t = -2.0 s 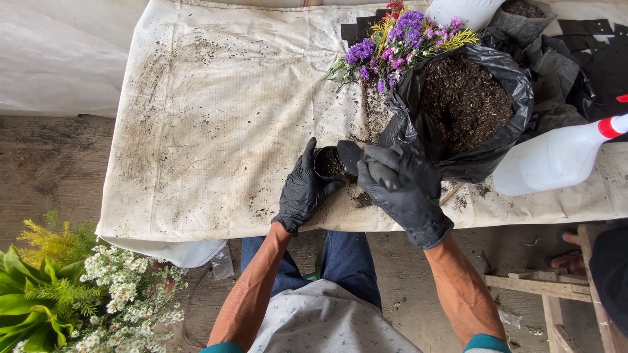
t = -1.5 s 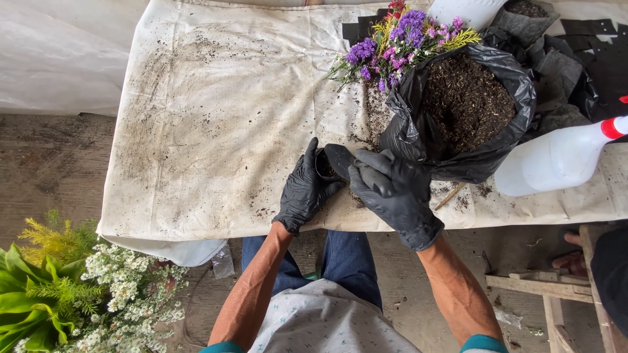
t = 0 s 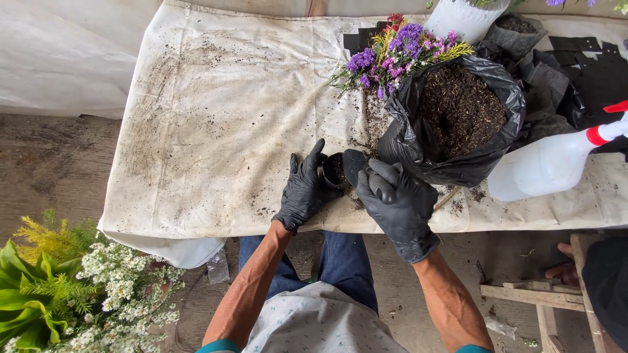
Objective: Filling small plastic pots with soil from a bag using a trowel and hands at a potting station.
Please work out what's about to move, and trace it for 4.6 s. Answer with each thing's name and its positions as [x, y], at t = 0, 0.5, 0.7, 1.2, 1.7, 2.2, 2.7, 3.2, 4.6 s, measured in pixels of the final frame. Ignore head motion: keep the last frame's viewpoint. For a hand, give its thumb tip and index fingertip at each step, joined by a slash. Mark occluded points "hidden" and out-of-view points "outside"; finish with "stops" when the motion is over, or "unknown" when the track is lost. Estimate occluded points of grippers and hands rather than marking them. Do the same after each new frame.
dark gray hand trowel: [365, 173] [366, 171] [362, 169] [350, 174] [345, 179] [346, 178] [357, 174] [359, 171] [497, 118]
right hand: [394, 168]/[374, 172] [399, 162]/[385, 167] [399, 154]/[390, 168] [390, 167]/[390, 185] [388, 178]/[384, 193] [381, 182]/[374, 191] [379, 179]/[375, 181] [377, 175]/[375, 170] [498, 123]/[519, 111]

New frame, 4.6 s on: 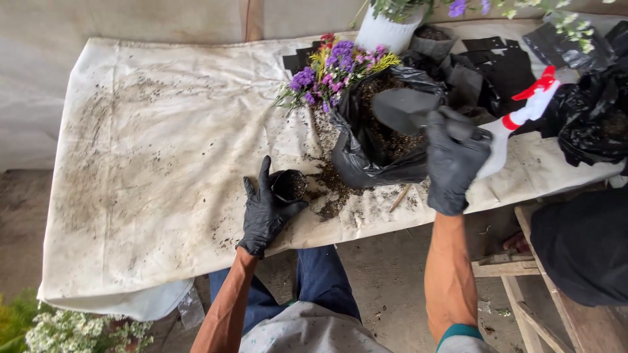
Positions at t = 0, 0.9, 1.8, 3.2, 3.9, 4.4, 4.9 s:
dark gray hand trowel: [424, 117] [430, 136] [382, 178] [333, 186] [321, 186] [324, 184] [310, 175]
right hand: [426, 121]/[441, 108] [441, 130]/[437, 135] [395, 171]/[399, 181] [335, 183]/[343, 176] [326, 182]/[329, 180] [324, 177]/[328, 171] [310, 168]/[317, 168]

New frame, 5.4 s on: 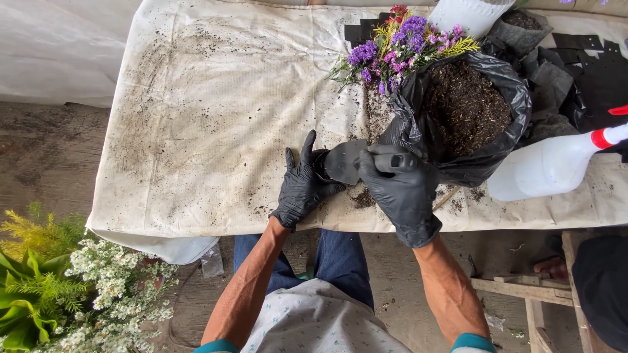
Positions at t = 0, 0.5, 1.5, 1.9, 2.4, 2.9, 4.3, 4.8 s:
dark gray hand trowel: [360, 162] [364, 162] [353, 165] [354, 167] [367, 169] [372, 166] [485, 129] [522, 147]
right hand: [362, 151]/[370, 156] [365, 149]/[374, 158] [350, 156]/[357, 158] [352, 159]/[358, 158] [370, 163]/[374, 166] [373, 156]/[380, 161] [499, 124]/[488, 135] [547, 142]/[531, 160]

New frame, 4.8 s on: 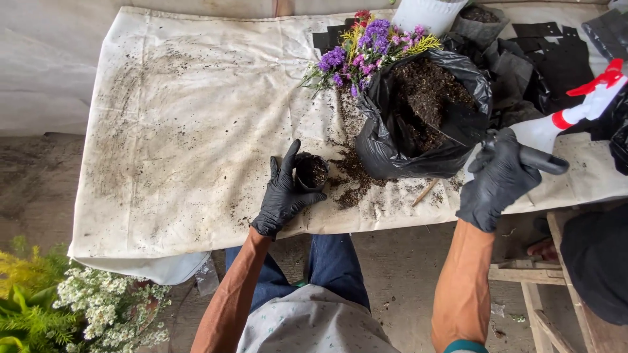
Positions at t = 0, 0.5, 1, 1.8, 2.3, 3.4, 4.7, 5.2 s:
dark gray hand trowel: [483, 137] [402, 173] [373, 180] [355, 175] [353, 173] [466, 136] [481, 138] [395, 175]
left hand: [325, 197]/[297, 142] [307, 160]/[304, 151] [308, 160]/[305, 160] [302, 158]/[303, 157] [306, 159]/[301, 159] [309, 153]/[305, 154] [303, 159]/[300, 156] [297, 159]/[298, 159]
right hand: [505, 130]/[493, 149] [418, 165]/[421, 178] [383, 174]/[384, 180] [354, 168]/[359, 168] [359, 168]/[362, 164] [483, 129]/[474, 170] [498, 130]/[491, 152] [408, 165]/[414, 169]

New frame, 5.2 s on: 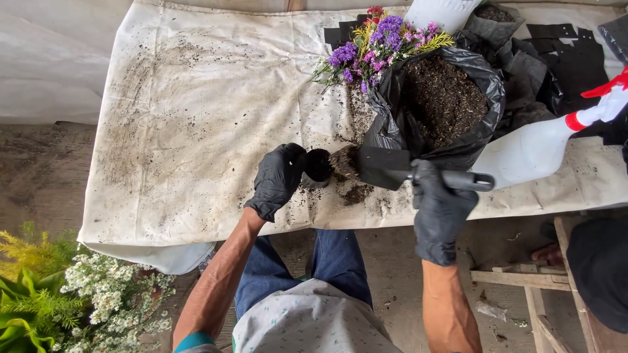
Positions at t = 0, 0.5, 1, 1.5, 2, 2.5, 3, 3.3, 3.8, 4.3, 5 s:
dark gray hand trowel: [404, 173] [371, 169] [368, 174] [373, 175] [373, 174] [369, 181] [477, 131] [463, 120] [469, 129] [464, 156] [374, 175]
left hand: [306, 154]/[307, 153] [302, 157]/[306, 155] [304, 158]/[309, 152] [306, 160]/[307, 153] [322, 174]/[317, 152] [323, 175]/[316, 153] [319, 169]/[322, 160] [326, 166]/[328, 163] [318, 167]/[321, 162] [309, 157]/[316, 152] [307, 158]/[306, 146]
right hand: [419, 163]/[424, 167] [375, 170]/[386, 164] [364, 173]/[373, 168] [380, 178]/[392, 166] [373, 176]/[386, 165] [373, 182]/[384, 169] [481, 123]/[462, 138] [471, 117]/[470, 124] [487, 123]/[479, 128] [484, 151]/[474, 153] [377, 176]/[387, 166]

